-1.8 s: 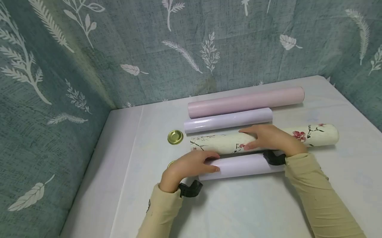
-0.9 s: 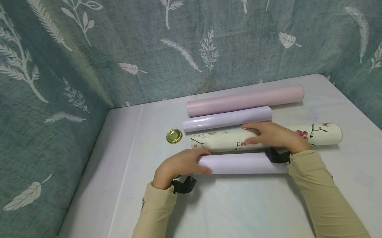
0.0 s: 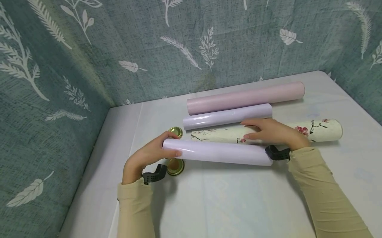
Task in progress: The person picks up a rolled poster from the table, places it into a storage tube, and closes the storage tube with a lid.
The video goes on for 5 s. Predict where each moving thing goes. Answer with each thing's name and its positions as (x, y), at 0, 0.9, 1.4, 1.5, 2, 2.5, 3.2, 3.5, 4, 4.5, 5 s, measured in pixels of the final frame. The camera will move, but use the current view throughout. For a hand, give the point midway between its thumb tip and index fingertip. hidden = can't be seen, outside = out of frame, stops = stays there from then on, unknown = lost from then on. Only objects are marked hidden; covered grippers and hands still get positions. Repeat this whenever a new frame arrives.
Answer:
pale lavender rolled poster: (217, 153) (201, 155) (197, 158) (194, 157) (183, 150) (173, 147) (162, 143) (159, 141) (154, 137) stops
cream floral storage tube: (266, 134) (267, 136) (267, 137) (268, 137) (272, 133) (275, 133) (279, 132) (279, 131) (279, 131) (277, 131) (275, 130)
left hand: (174, 146) (159, 143) (156, 144) (154, 143) (143, 134) (137, 133) (126, 134) (122, 134) (116, 137) (116, 138) unknown
right hand: (237, 130) (230, 137) (231, 140) (232, 140) (237, 137) (238, 137) (241, 135) (240, 136) (241, 134) (240, 133) (238, 132)

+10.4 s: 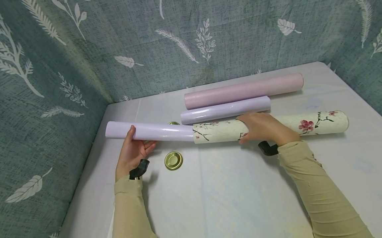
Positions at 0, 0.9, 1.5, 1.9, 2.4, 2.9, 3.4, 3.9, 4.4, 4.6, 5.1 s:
pale lavender rolled poster: (153, 132) (156, 134) (160, 135) (162, 135) (163, 135) (164, 135) (166, 136) (167, 136) stops
left hand: (135, 127) (126, 129) (130, 130) (129, 131) (132, 131) (130, 131) (134, 131) (135, 131) (137, 132) (138, 132) (141, 132)

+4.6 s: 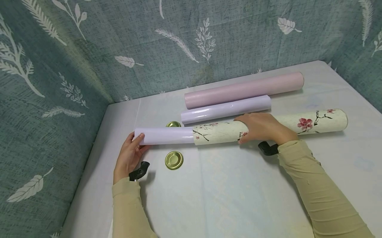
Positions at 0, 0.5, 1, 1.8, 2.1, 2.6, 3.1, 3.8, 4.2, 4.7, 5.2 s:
left hand: (139, 131) (142, 132) (142, 132) (144, 133) (143, 133) (146, 133) (148, 134) (148, 134) (148, 133) stops

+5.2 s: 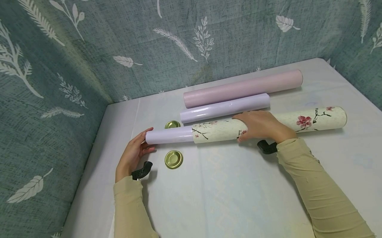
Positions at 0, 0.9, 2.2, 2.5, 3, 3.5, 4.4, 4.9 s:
left hand: (145, 132) (147, 132) (152, 134) (151, 134) (152, 134) (156, 135) (158, 134) (159, 134)

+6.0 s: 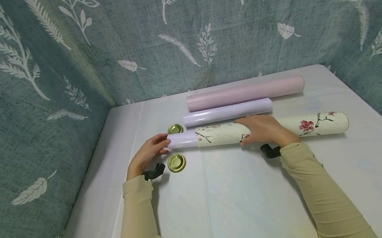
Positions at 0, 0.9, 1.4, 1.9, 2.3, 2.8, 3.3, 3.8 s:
left hand: (166, 137) (168, 137) (170, 138) (172, 138) (173, 138) stops

